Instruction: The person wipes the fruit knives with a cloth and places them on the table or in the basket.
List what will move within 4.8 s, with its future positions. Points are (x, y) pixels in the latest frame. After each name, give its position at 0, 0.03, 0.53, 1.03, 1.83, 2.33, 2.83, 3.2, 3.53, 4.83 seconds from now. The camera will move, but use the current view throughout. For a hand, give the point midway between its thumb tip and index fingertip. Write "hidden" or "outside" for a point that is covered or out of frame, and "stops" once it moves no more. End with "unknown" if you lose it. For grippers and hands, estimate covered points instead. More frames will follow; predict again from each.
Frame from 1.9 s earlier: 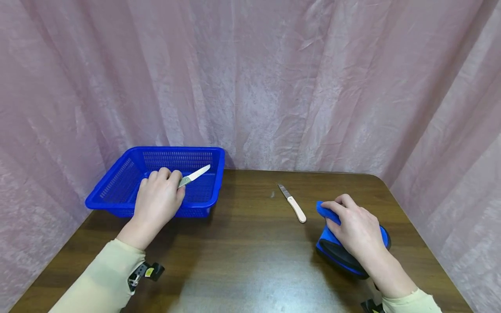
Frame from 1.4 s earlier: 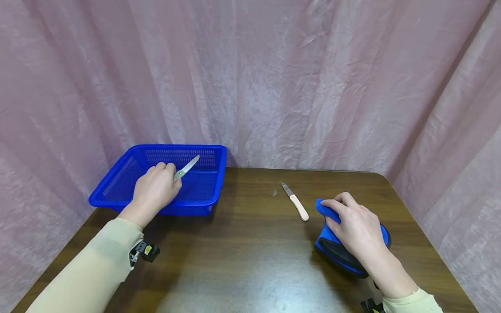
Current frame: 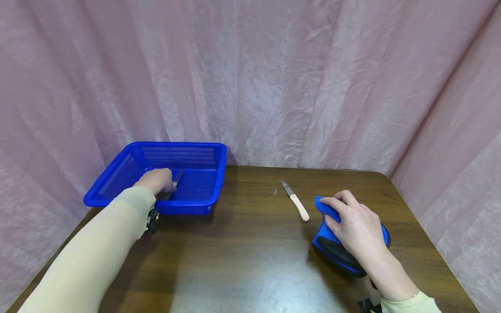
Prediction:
blue cloth with black trim: (350, 237) (351, 237) (348, 238) (349, 238) (349, 238) (357, 238) (361, 240) (365, 241) (368, 239) (375, 242)
right hand: (321, 208) (321, 208) (320, 208) (320, 208) (320, 208) (326, 207) (331, 208) (335, 209) (338, 208) (344, 209)

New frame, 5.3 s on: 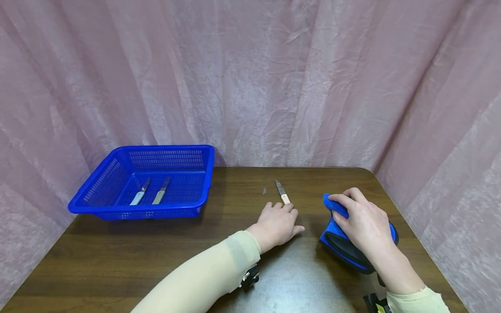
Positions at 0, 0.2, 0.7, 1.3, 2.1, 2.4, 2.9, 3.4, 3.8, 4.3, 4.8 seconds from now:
fruit knife with cream handle: (286, 200) (285, 201) (281, 204) (280, 203) (277, 203) (274, 197) (266, 195) (252, 197) (246, 196) (241, 199) (241, 198)
blue cloth with black trim: (358, 235) (357, 235) (355, 234) (354, 233) (350, 233) (346, 232) (338, 229) (323, 226) (315, 223) (299, 224) (285, 222)
left hand: (296, 220) (293, 222) (280, 222) (274, 204) (267, 208) (262, 204) (253, 200) (237, 203) (231, 202) stops
right hand: (328, 204) (327, 204) (325, 203) (324, 204) (321, 204) (316, 203) (308, 199) (294, 197) (286, 196) (269, 198) (254, 198)

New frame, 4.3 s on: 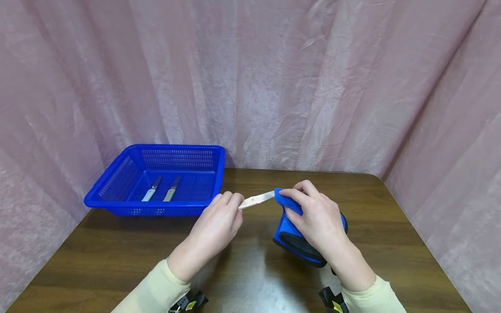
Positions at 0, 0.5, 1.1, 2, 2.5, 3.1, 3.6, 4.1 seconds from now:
blue cloth with black trim: (309, 228) (296, 226) (294, 227) (304, 220) (312, 218) (312, 215) (298, 226) (297, 228)
right hand: (280, 200) (265, 200) (263, 202) (276, 193) (285, 189) (287, 186) (267, 199) (265, 201)

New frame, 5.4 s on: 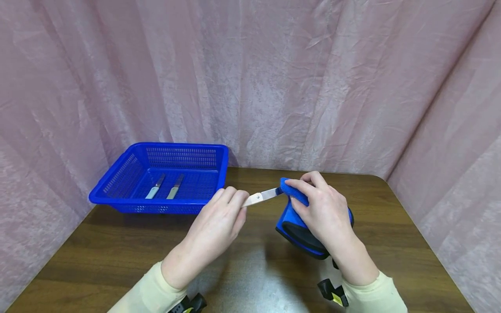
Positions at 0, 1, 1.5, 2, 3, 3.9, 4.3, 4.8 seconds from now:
blue cloth with black trim: (313, 219) (309, 219) (298, 228) (300, 226) (317, 215) (317, 216) (315, 218) (306, 223)
right hand: (287, 189) (281, 190) (267, 201) (270, 200) (293, 185) (292, 185) (289, 186) (277, 194)

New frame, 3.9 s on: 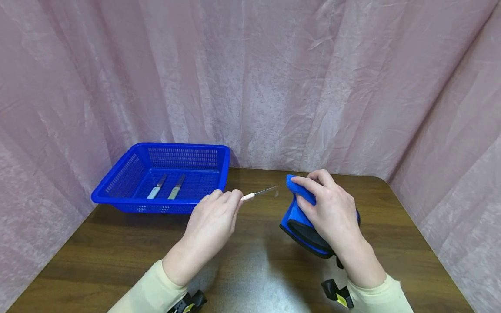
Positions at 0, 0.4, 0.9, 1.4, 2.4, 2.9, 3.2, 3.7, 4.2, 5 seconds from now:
blue cloth with black trim: (319, 217) (316, 219) (308, 224) (297, 231) (300, 230) (308, 225) (311, 223) (316, 221) (305, 227) (295, 234)
right hand: (294, 186) (291, 187) (279, 195) (266, 204) (270, 202) (278, 196) (283, 193) (291, 190) (275, 198) (264, 207)

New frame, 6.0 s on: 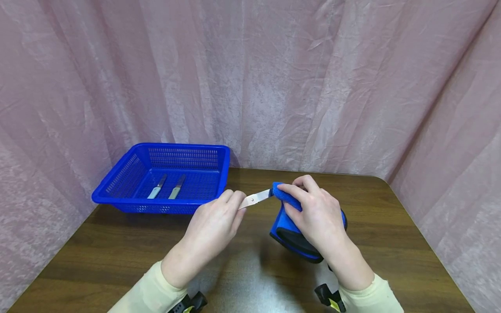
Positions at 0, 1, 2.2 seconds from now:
fruit knife with cream handle: (253, 199) (252, 198) (238, 191)
blue cloth with black trim: (308, 223) (318, 218) (328, 221)
left hand: (241, 206) (240, 205) (227, 198)
right hand: (279, 195) (293, 189) (299, 192)

